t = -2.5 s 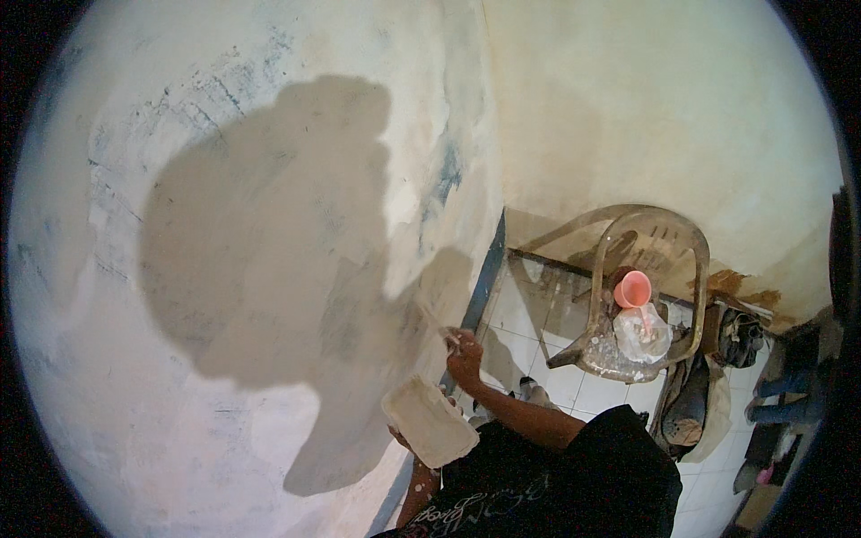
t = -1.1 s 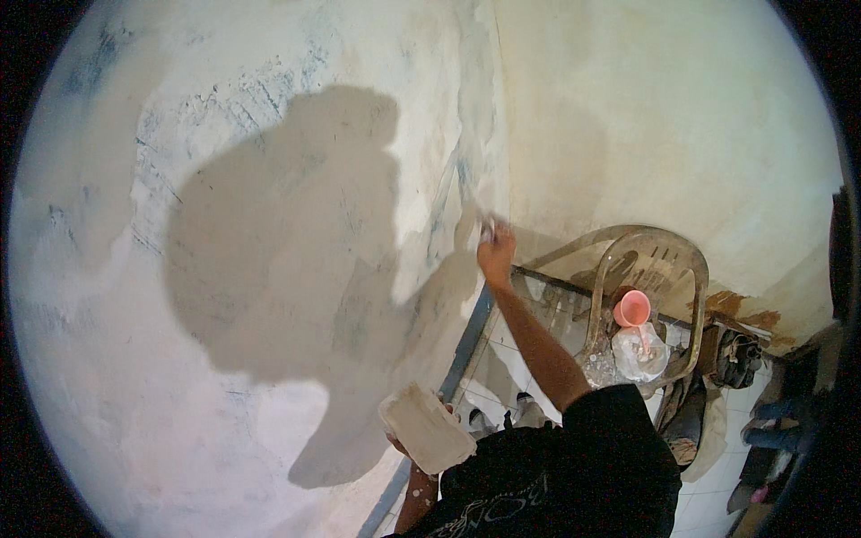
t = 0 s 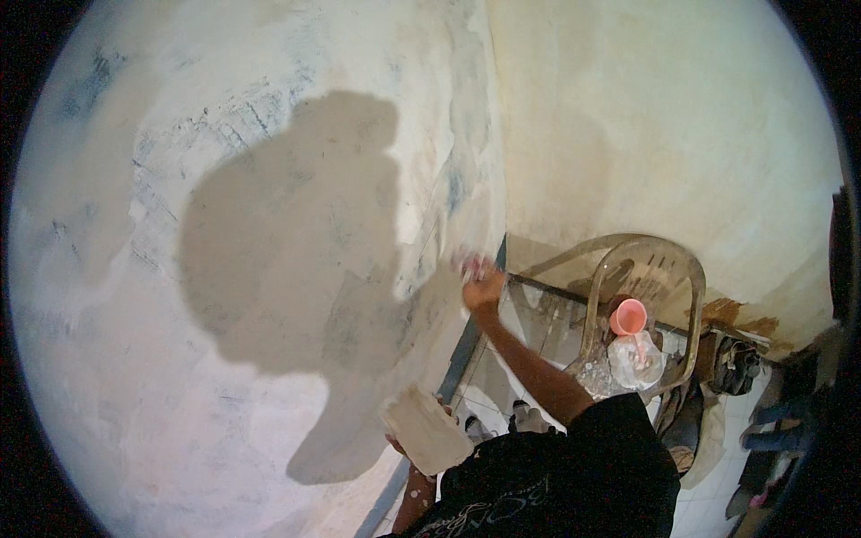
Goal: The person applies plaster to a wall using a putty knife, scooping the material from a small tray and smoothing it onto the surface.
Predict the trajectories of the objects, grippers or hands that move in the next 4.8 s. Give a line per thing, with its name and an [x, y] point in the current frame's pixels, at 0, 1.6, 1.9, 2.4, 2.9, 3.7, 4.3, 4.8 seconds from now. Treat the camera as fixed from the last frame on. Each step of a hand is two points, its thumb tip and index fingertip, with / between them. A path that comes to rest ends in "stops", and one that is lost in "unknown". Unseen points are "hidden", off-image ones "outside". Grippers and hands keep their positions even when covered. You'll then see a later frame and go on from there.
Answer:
red putty knife: [465, 261] [407, 318] [483, 230] [422, 323] [475, 233] [424, 316] [457, 226] [455, 283]
small rectangular plaster tray: [426, 430] [434, 425] [428, 423] [425, 428] [429, 428] [435, 442] [436, 453] [407, 473]
left hand: [392, 427]/[421, 393] [402, 418]/[421, 388] [389, 422]/[425, 387] [380, 432]/[414, 395] [405, 423]/[424, 391] [392, 452]/[418, 414] [395, 467]/[422, 426] [371, 473]/[403, 445]
right hand: [480, 264]/[478, 254] [421, 335]/[420, 316] [489, 233]/[488, 224] [434, 337]/[435, 322] [480, 251]/[485, 238] [428, 341]/[430, 327] [458, 242]/[466, 221] [454, 312]/[456, 294]

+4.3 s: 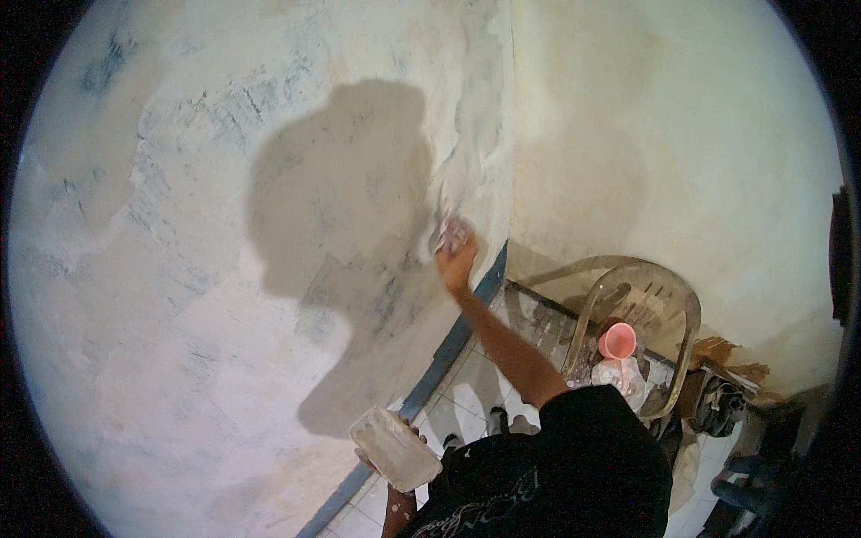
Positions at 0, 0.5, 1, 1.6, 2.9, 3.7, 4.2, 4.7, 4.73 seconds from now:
red putty knife: [445, 226] [435, 282] [418, 326] [403, 323] [416, 302] [369, 390] [368, 381] [385, 322] [378, 339]
small rectangular plaster tray: [394, 448] [364, 463] [359, 472] [359, 474] [355, 477] [351, 491] stops
left hand: [353, 455]/[385, 419] [329, 457]/[364, 434] [322, 464]/[355, 442] [354, 466]/[363, 443] [330, 459]/[361, 450] [330, 468]/[352, 467] [343, 464]/[354, 461] stops
right hand: [444, 242]/[455, 222] [431, 311]/[435, 293] [421, 340]/[426, 326] [395, 349]/[406, 333] [422, 338]/[422, 326] [373, 395]/[374, 389] [388, 385]/[390, 374] [387, 355]/[390, 339] [382, 367]/[381, 353]

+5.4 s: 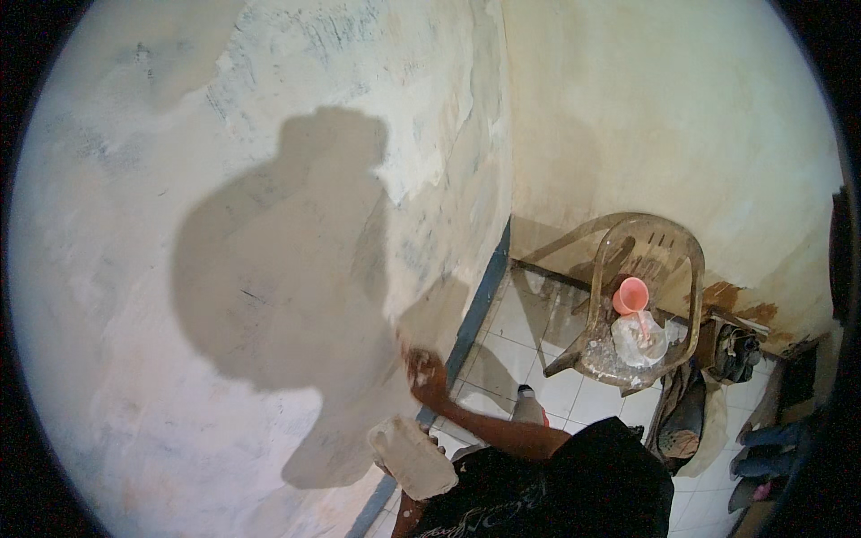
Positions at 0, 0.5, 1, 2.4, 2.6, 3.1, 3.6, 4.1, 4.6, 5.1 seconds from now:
red putty knife: [404, 350] [430, 289] [432, 267] [425, 322] [426, 400] [502, 386] [502, 376] [475, 372] [470, 382] [500, 370]
small rectangular plaster tray: [412, 457] [418, 460] [412, 466] [448, 492] [448, 488] [478, 432] [484, 400] [466, 389] [475, 390] [483, 387]
left hand: [406, 431]/[416, 432] [416, 434]/[423, 437] [410, 442]/[414, 441] [405, 509]/[435, 467] [406, 501]/[435, 458] [429, 445]/[452, 411] [438, 415]/[455, 388] [429, 400]/[447, 374] [434, 402]/[451, 368] [438, 397]/[458, 365]
right hand: [413, 369]/[414, 351] [429, 321]/[430, 309] [435, 301]/[438, 286] [426, 336]/[430, 323] [434, 402]/[430, 392] [510, 377]/[504, 376] [514, 381]/[512, 367] [487, 378]/[484, 364] [478, 383]/[476, 371] [508, 356]/[505, 349]

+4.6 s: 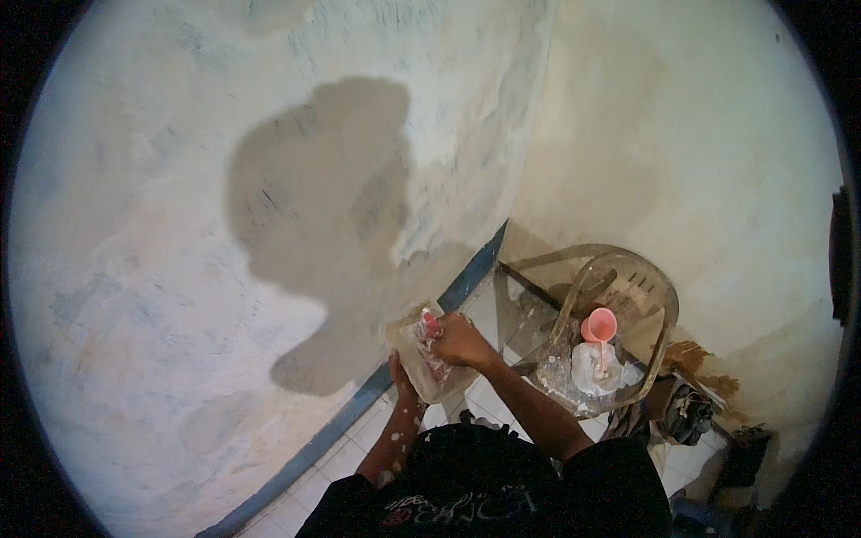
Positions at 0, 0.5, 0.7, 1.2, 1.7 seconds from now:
red putty knife: [428, 343] [457, 335] [466, 328] [473, 323] [472, 322]
small rectangular plaster tray: [430, 354] [438, 353] [443, 351] stops
right hand: [434, 346]/[436, 336] [466, 324]/[466, 318] [475, 318]/[475, 314] [479, 312]/[478, 310] [485, 310]/[476, 304]

